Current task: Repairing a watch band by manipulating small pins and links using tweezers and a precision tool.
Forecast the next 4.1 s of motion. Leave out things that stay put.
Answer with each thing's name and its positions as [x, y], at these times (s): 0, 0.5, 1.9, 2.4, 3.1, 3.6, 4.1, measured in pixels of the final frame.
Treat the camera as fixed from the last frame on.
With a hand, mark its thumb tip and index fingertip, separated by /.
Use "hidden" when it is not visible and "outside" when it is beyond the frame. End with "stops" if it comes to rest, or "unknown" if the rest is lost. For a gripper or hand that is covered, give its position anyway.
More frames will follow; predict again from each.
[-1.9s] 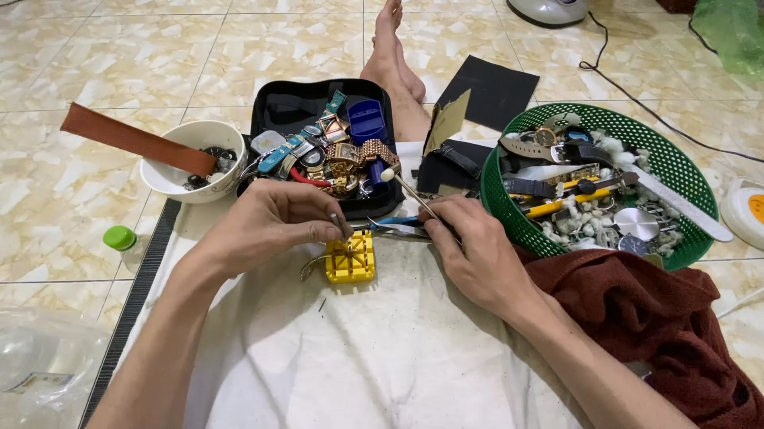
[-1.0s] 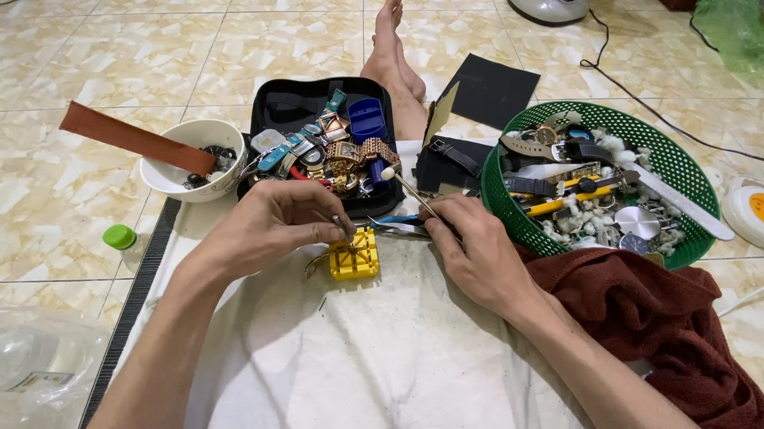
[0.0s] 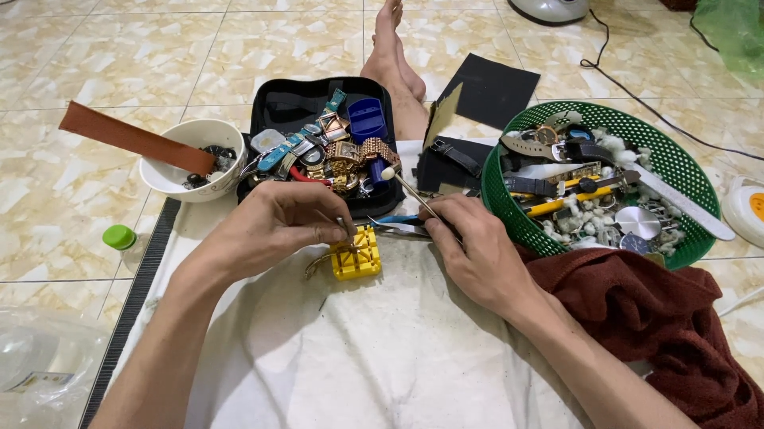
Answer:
small watchmaker's hammer: [420, 203] [419, 202] [427, 210] [413, 214] stops
thin metal pin punch: [345, 229] [344, 228] [345, 225] [353, 222] stops
left hand: [343, 239]/[355, 221] [344, 240]/[355, 219] [343, 239]/[359, 222] [355, 248]/[369, 229] [360, 231]/[370, 221] stops
right hand: [432, 217]/[417, 216] [432, 219]/[416, 215] [448, 232]/[439, 232] [444, 226]/[428, 221] [449, 235]/[435, 235] [462, 225]/[444, 227] [459, 224]/[444, 227]

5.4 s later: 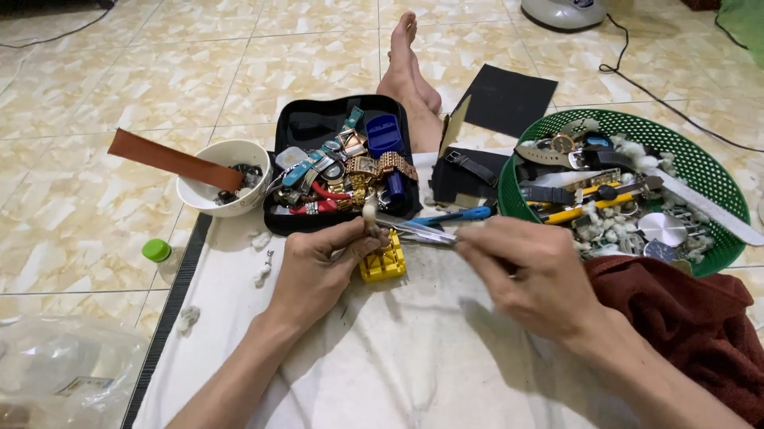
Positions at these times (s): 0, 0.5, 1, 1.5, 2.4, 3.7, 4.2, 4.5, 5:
small watchmaker's hammer: [421, 229] [437, 215] [427, 228] [438, 206] [445, 212] [427, 200] stops
thin metal pin punch: [375, 234] [376, 231] [376, 233] [376, 232] [378, 232] [362, 223] [359, 217] [360, 218] [350, 216]
left hand: [376, 243]/[382, 231] [376, 241]/[384, 229] [378, 240]/[386, 226] [375, 247]/[385, 225] [377, 246]/[387, 222] [357, 211]/[356, 200] [356, 205]/[354, 201] [348, 200]/[347, 201] [339, 196]/[340, 199]
right hand: [463, 240]/[451, 248] [476, 233]/[465, 233] [463, 237]/[453, 243] [478, 239]/[468, 222] [487, 240]/[475, 227] [385, 253]/[387, 243] [380, 238]/[377, 239] [381, 238]/[379, 244] [383, 241]/[379, 247]

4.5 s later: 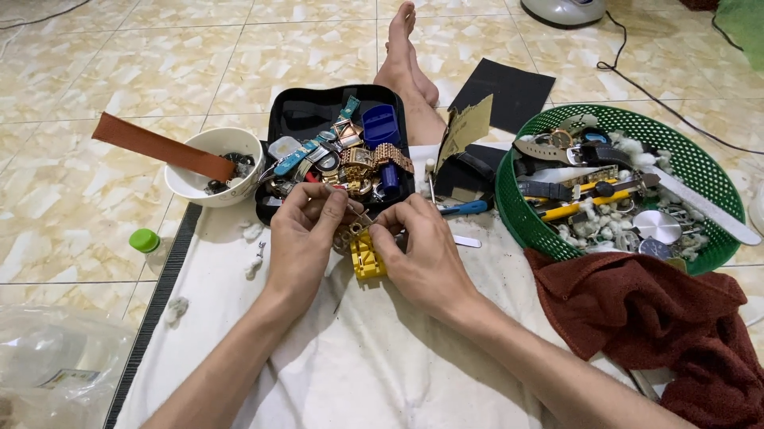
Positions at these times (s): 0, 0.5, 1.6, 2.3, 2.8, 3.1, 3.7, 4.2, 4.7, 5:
yellow watch band holder block: [368, 256] [368, 256] [368, 256] [368, 256] [368, 256] [368, 256] [368, 256] [372, 256] [374, 181] [356, 164]
gold chain-link watch band: [351, 231] [352, 227] [347, 236] [346, 238] [346, 232] [348, 227] [340, 231] [343, 233] [323, 237] [324, 237]
left hand: [344, 192]/[342, 194] [335, 188]/[336, 191] [344, 195]/[345, 195] [342, 193]/[342, 195] [332, 197]/[346, 198] [352, 217]/[355, 203] [323, 217]/[348, 215] [346, 227]/[352, 221] [337, 216]/[336, 221] [338, 217]/[339, 218]
right hand: [377, 231]/[375, 238] [379, 235]/[375, 241] [390, 233]/[373, 234] [366, 236]/[364, 233] [370, 232]/[367, 230] [372, 228]/[368, 227] [371, 229]/[366, 227] [363, 281]/[367, 228] [374, 203]/[385, 149] [366, 189]/[374, 132]

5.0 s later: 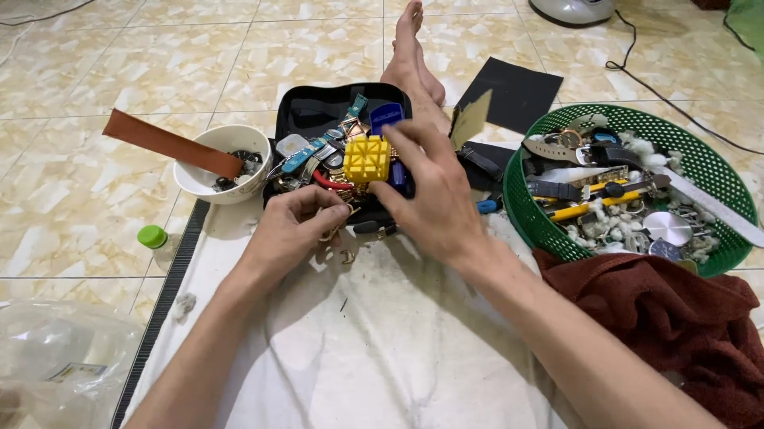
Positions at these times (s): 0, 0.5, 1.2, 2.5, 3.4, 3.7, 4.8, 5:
gold chain-link watch band: [332, 232] [334, 233] [342, 234] [360, 239] [357, 242] [354, 240] [366, 252] [366, 253]
small gold clasp piece: [349, 256] [346, 257] [380, 231] [382, 222] [379, 226] [382, 231] [388, 245] hidden
left hand: [346, 212]/[347, 213] [347, 215]/[349, 215] [353, 211]/[358, 207] [372, 222]/[373, 217] [373, 221]/[376, 220] [366, 217]/[371, 216] [389, 254]/[384, 247] [390, 257]/[382, 248]
right hand: [375, 184]/[384, 126] [341, 261]/[347, 259] [384, 225]/[380, 223] [389, 215]/[386, 205] [383, 228]/[378, 214] [389, 236]/[383, 206] [397, 248]/[391, 239] [397, 249]/[389, 242]

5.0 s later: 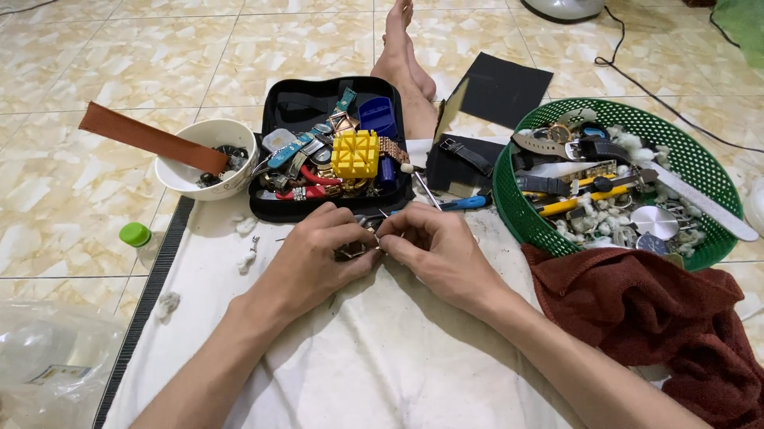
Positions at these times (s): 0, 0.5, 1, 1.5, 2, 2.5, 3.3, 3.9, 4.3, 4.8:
gold chain-link watch band: [357, 249] [357, 250] [357, 250] [358, 249] [359, 249] [358, 249] [360, 248] [372, 247] [376, 242] [377, 239]
left hand: [381, 252]/[373, 244] [382, 254]/[373, 246] [382, 254]/[372, 248] [382, 255]/[373, 247] [381, 253]/[373, 246] [383, 254]/[371, 247] [377, 254]/[377, 248] [392, 243]/[385, 244] stops
right hand: [388, 245]/[380, 238] [388, 243]/[380, 241] [387, 245]/[380, 243] [387, 243]/[381, 240] [390, 240]/[381, 229] [389, 245]/[376, 234] [390, 252]/[376, 238] [413, 249]/[398, 236] [411, 238]/[399, 230] [407, 233]/[393, 225]

